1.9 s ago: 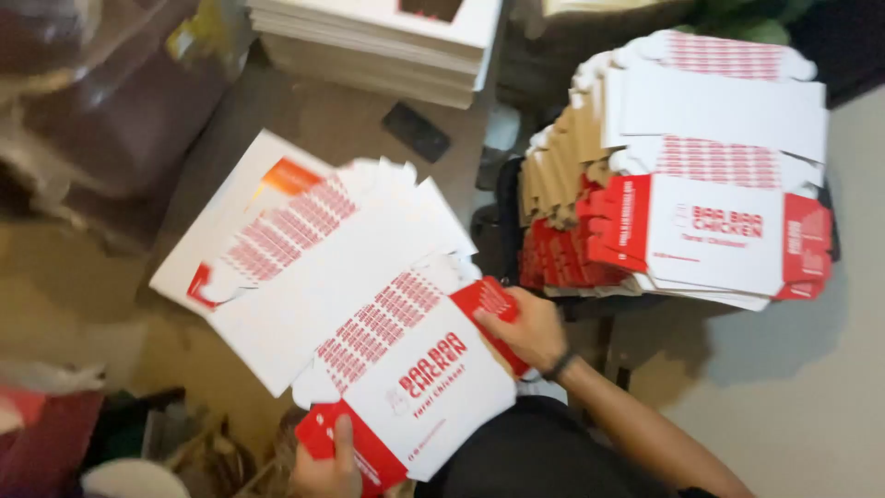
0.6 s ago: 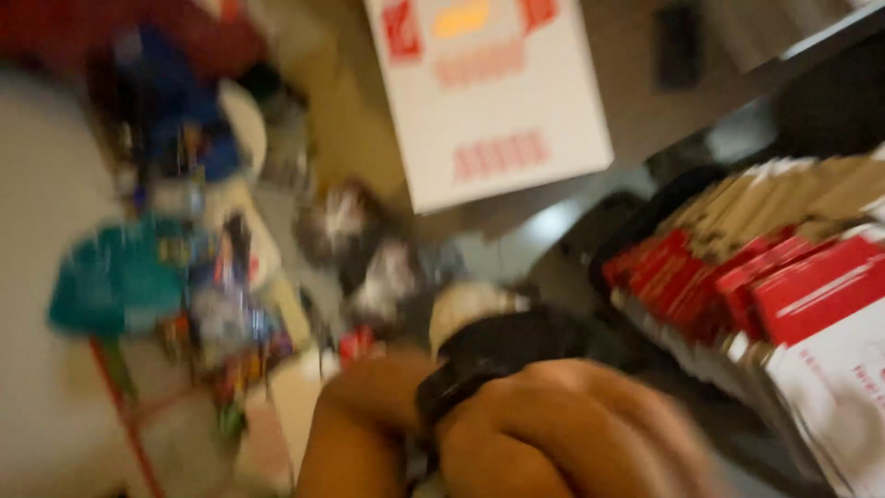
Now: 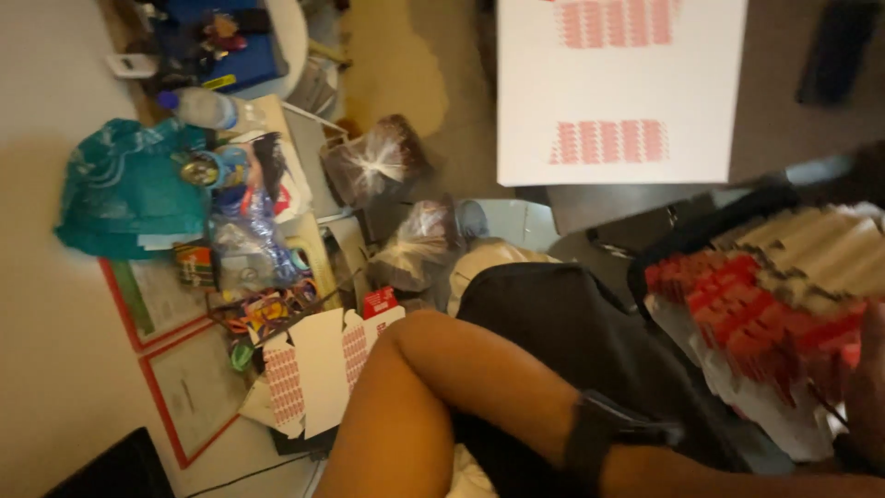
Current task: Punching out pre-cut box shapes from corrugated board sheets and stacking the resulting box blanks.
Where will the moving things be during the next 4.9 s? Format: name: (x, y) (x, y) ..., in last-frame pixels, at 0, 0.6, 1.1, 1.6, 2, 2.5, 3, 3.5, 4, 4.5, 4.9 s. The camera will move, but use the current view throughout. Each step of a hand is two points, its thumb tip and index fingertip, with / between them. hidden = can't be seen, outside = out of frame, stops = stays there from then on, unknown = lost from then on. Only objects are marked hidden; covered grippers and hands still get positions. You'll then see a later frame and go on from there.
bunch of printed pre-cut board sheets: (618, 55) (621, 32) (629, 35) (632, 43) (608, 73) (584, 126) (584, 120) stops
left hand: outside/(823, 356) (514, 158)/(516, 136) (540, 180)/(522, 169) (560, 155)/(541, 160) (517, 171)/(498, 168) (465, 209)/(469, 215) (543, 228)/(531, 233) (545, 223)/(527, 234) (558, 231)/(534, 225) (551, 224)/(532, 226) (569, 251)/(554, 244)

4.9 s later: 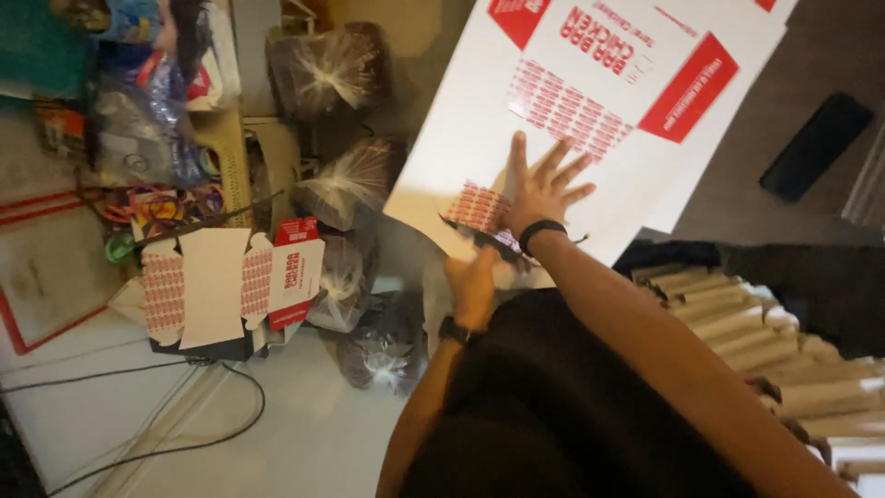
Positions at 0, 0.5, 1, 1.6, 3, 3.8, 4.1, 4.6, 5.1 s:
bunch of printed pre-cut board sheets: (567, 118) (562, 121) (549, 132) (545, 119) (538, 120) (547, 118) (548, 121) (539, 124) (540, 126)
left hand: (498, 256)/(487, 242) (486, 241)/(471, 229) (481, 287)/(461, 295) (533, 263)/(611, 208) (530, 249)/(599, 207) (575, 233)/(611, 158) (598, 228)/(599, 132) (595, 227)/(595, 129) (591, 230)/(588, 129)
right hand: (496, 223)/(521, 141) (504, 216)/(522, 136) (602, 281)/(627, 288) (584, 286)/(554, 262) (591, 288)/(546, 267) (577, 244)/(594, 238) (577, 239)/(598, 239) (579, 233)/(587, 238) (580, 248)/(605, 243)

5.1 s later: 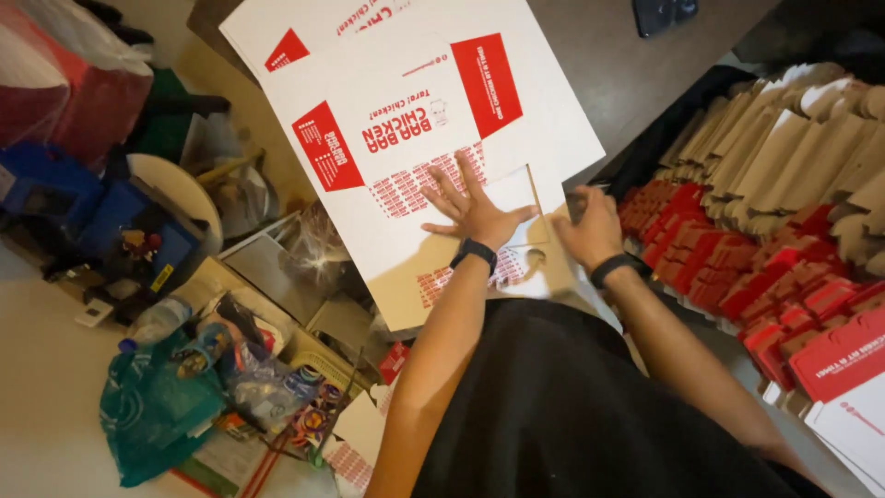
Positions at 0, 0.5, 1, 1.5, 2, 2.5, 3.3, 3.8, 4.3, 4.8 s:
bunch of printed pre-cut board sheets: (431, 183) (432, 180) (432, 183) (432, 180) (429, 181) (446, 175) (446, 183) (453, 181) (455, 182) (454, 174)
left hand: (537, 213)/(457, 156) (541, 222)/(456, 153) (539, 217)/(455, 156) (540, 218)/(456, 155) (539, 218)/(463, 151) (378, 251)/(372, 251) (400, 258)/(387, 250) (403, 257)/(384, 261) (402, 261)/(391, 267) (400, 299)/(398, 312)
right hand: (558, 219)/(578, 191) (545, 231)/(565, 207) (540, 215)/(558, 205) (547, 219)/(575, 203) (551, 223)/(566, 219) (533, 220)/(535, 204) (390, 279)/(421, 284) (394, 275)/(424, 261) (400, 275)/(427, 261) (401, 277)/(430, 277)

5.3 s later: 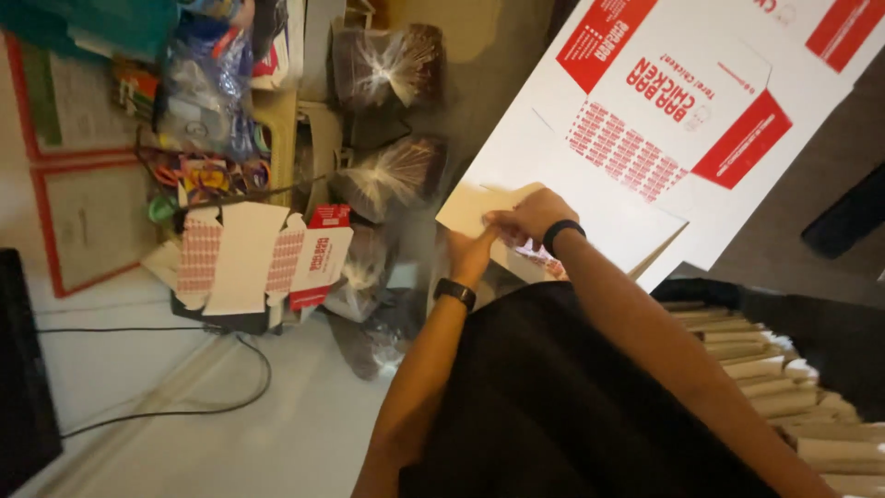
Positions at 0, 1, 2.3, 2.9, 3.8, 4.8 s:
left hand: (509, 216)/(481, 199) (513, 230)/(493, 212) (502, 224)/(482, 206) (492, 222)/(465, 215) (499, 218)/(472, 203) (437, 142)/(463, 174)
right hand: (488, 220)/(514, 238) (494, 215)/(504, 227) (483, 206)/(511, 220) (486, 195)/(506, 221) (493, 210)/(509, 211) (573, 277)/(594, 251)

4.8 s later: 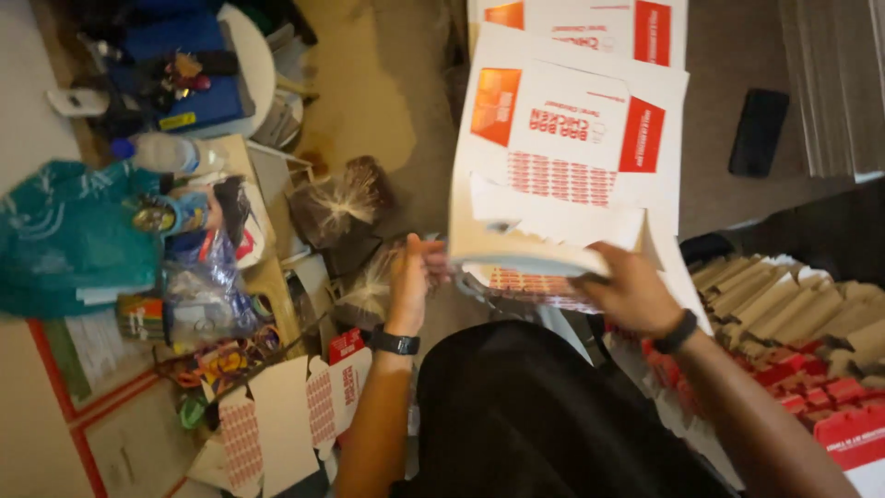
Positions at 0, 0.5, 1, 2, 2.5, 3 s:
bunch of printed pre-cut board sheets: (564, 177) (692, 215) (650, 159) (583, 158) (570, 151) (577, 152)
left hand: (410, 236)/(442, 250) (506, 325)/(478, 251) (489, 235)/(476, 228) (458, 244)/(431, 224) (444, 234)/(432, 217) (453, 228)/(437, 217)
right hand: (572, 286)/(577, 258) (780, 163)/(758, 135) (841, 10)/outside (596, 275)/(602, 271) (591, 280)/(590, 271) (594, 276)/(590, 277)

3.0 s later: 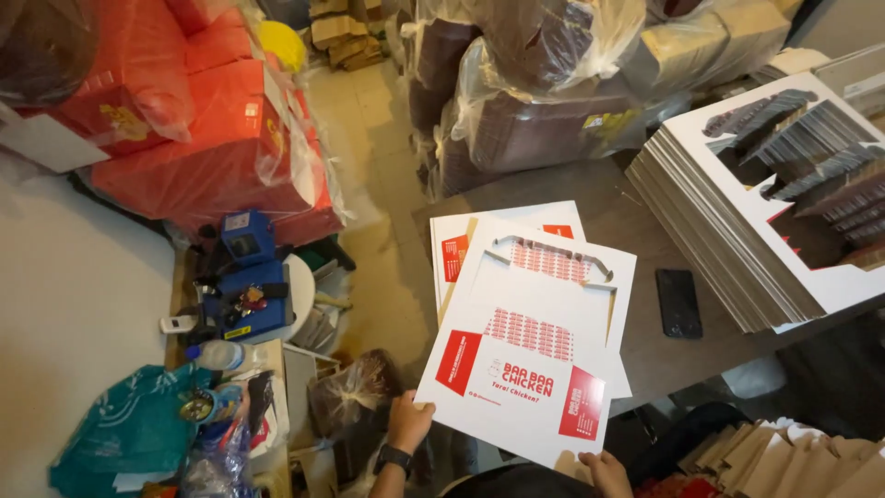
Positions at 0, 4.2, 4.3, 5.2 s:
bunch of printed pre-cut board sheets: (532, 332) (574, 325) (575, 342) (552, 324)
left hand: (429, 404)/(419, 396) (487, 385)/(473, 385) (468, 394)/(441, 384) (468, 384)/(448, 395)

